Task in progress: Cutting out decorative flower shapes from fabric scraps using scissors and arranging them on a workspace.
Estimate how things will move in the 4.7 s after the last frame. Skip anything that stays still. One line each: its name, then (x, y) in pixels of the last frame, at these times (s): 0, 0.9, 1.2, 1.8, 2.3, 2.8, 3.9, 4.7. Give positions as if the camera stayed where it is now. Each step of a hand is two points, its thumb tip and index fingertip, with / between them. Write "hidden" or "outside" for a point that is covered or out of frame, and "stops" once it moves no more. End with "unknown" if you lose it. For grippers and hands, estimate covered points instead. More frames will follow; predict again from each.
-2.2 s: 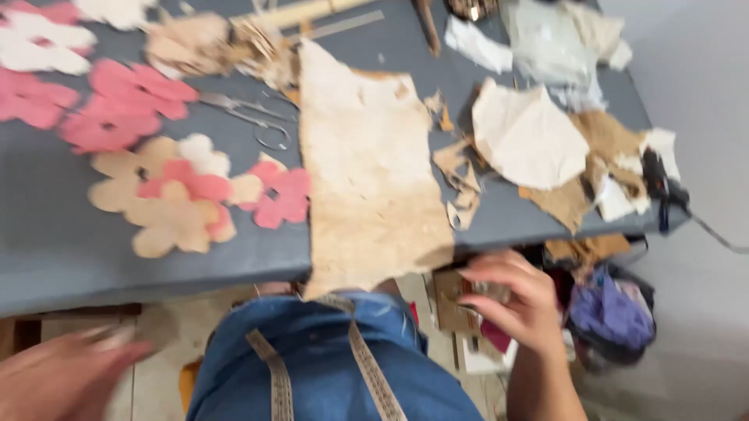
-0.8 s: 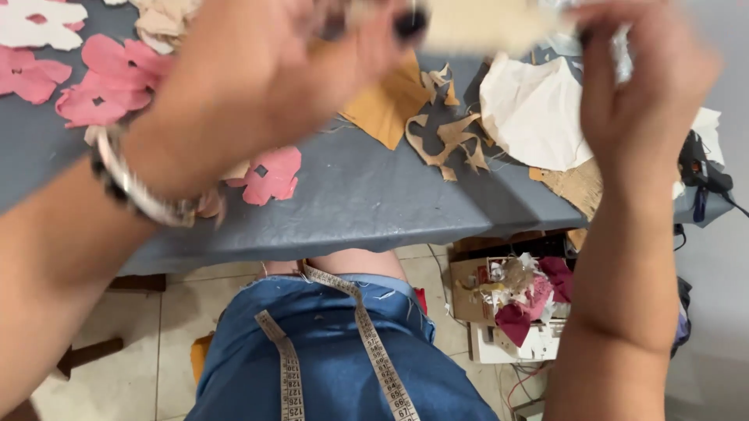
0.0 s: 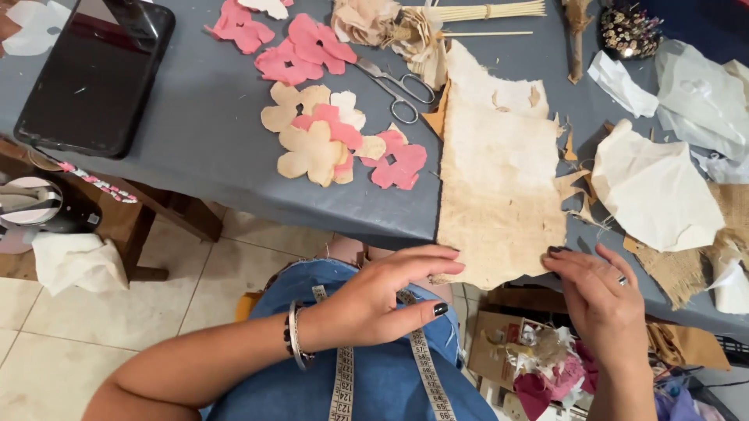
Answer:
tan fabric flower: (310, 152) (289, 119) (310, 119) (333, 119) (328, 101) (280, 130) (319, 133) (345, 117)
pink fabric flower: (332, 126) (320, 103) (348, 105) (371, 146) (371, 146) (364, 134) (381, 149) (381, 149)
left hand: (434, 306)/(462, 270) (290, 97)/(270, 132) (309, 120)/(322, 104) (316, 112)/(324, 103) (313, 84)/(310, 76) (259, 118)/(269, 107) (305, 131)/(305, 100) (342, 129)/(346, 86)
right hand: (564, 269)/(549, 262) (410, 179)/(412, 125) (369, 97)/(361, 88) (365, 112)/(363, 109) (397, 89)/(394, 76) (366, 162)/(348, 120) (371, 112)/(355, 89) (363, 131)/(367, 118)

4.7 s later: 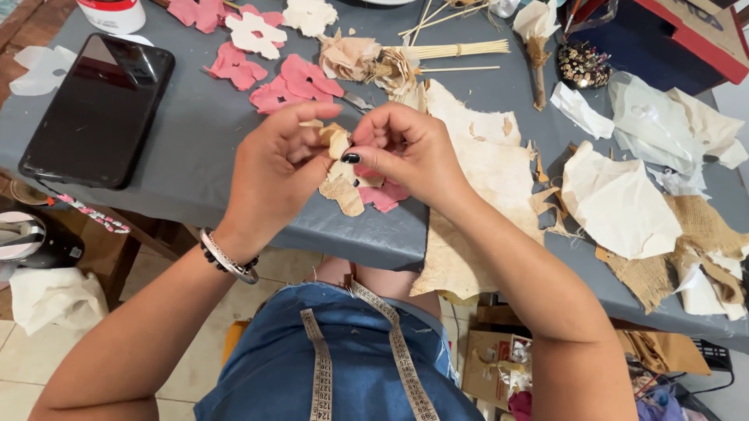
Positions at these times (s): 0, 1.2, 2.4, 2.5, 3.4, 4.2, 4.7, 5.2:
metal scissors: (360, 104) (360, 104) (387, 96) (389, 90) (353, 147) (359, 151) (355, 154) (372, 163)
tan fabric flower: (335, 141) (345, 164) (311, 130) (309, 129) (310, 137) stops
left hand: (334, 152)/(336, 114) (328, 158)/(329, 138) (320, 135)/(309, 114) (319, 136)/(307, 114) (324, 146)/(310, 115) (325, 145)/(308, 115) (326, 153)/(303, 119) (332, 155)/(308, 120)
right hand: (353, 153)/(356, 141) (353, 163)/(355, 142) (428, 111)/(415, 92) (449, 101)/(437, 83) (365, 215)/(387, 159) (369, 206)/(400, 176) (355, 223)/(384, 171) (374, 217)/(400, 186)

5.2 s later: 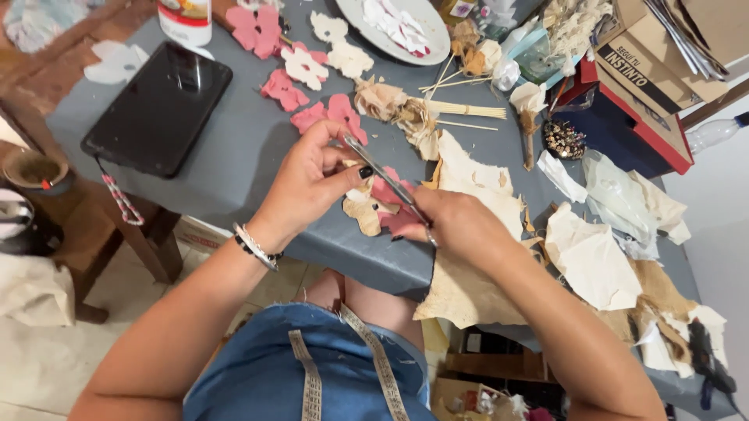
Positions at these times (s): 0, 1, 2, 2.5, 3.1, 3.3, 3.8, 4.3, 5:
metal scissors: (396, 187) (468, 189) stops
tan fabric flower: (353, 154) (406, 164) (371, 155) (463, 112) (440, 123) (445, 123) (437, 134) (387, 156) (357, 172)
left hand: (369, 173)/(352, 141) (456, 320)/(463, 283) (359, 169)/(367, 152) (447, 123)/(453, 104) (432, 113)/(440, 104) (436, 112)/(441, 103) (430, 121)/(445, 111) (381, 148)/(392, 127) (341, 163)/(366, 130)
right hand: (393, 234)/(416, 211) (481, 280)/(484, 270) (377, 165)/(381, 154) (465, 117)/(472, 91) (458, 122)/(458, 106) (461, 120)/(459, 108) (450, 123)/(454, 111) (415, 167)/(415, 123) (419, 147)/(420, 126)

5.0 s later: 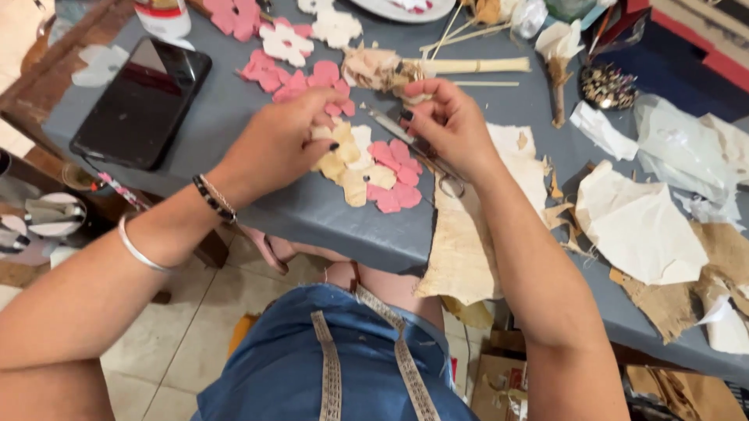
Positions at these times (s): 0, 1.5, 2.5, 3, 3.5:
tan fabric flower: (336, 147) hidden (265, 146) stops
white fabric flower: (359, 146) (361, 148) (350, 142) (331, 139) (331, 139)
left hand: (320, 139)/(343, 101) (329, 138)/(342, 134) (369, 218)/(373, 188) (278, 301)/(275, 300) (244, 280)/(245, 282)
right hand: (408, 114)/(407, 90) (369, 169)/(360, 147) (380, 134)/(366, 119) unknown

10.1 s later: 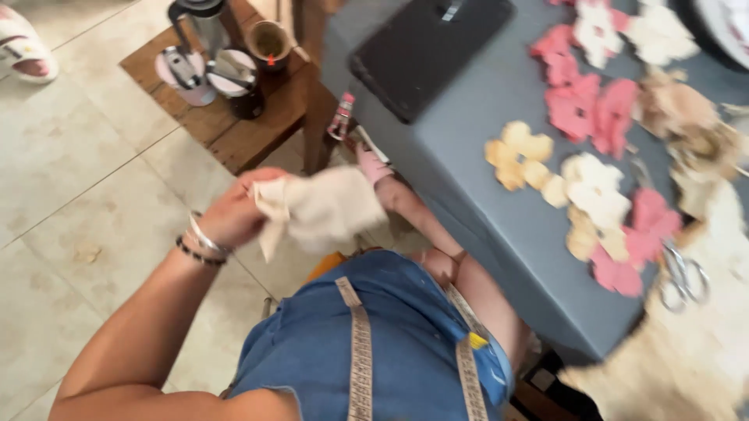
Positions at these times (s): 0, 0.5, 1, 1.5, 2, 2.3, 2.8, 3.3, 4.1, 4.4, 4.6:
crumpled white cloth rag: (318, 208) outside outside outside outside (600, 376) (623, 406) (577, 396) (387, 396) (487, 299) (497, 266)
left hand: (284, 203)/(298, 189) outside/(692, 356) outside outside/(665, 397) outside/(652, 401) (615, 369)/(639, 360) outside/(674, 369) outside (440, 365)/(433, 267) (489, 303)/(503, 279) (513, 278)/(515, 262)
right hand: outside/(616, 361) (591, 407)/(677, 406) outside outside/(612, 385) outside/(558, 380) (561, 399)/(591, 388) outside/(601, 322) (583, 392)/(563, 324) outside/(548, 402) outside/(530, 406) outside/(533, 414)

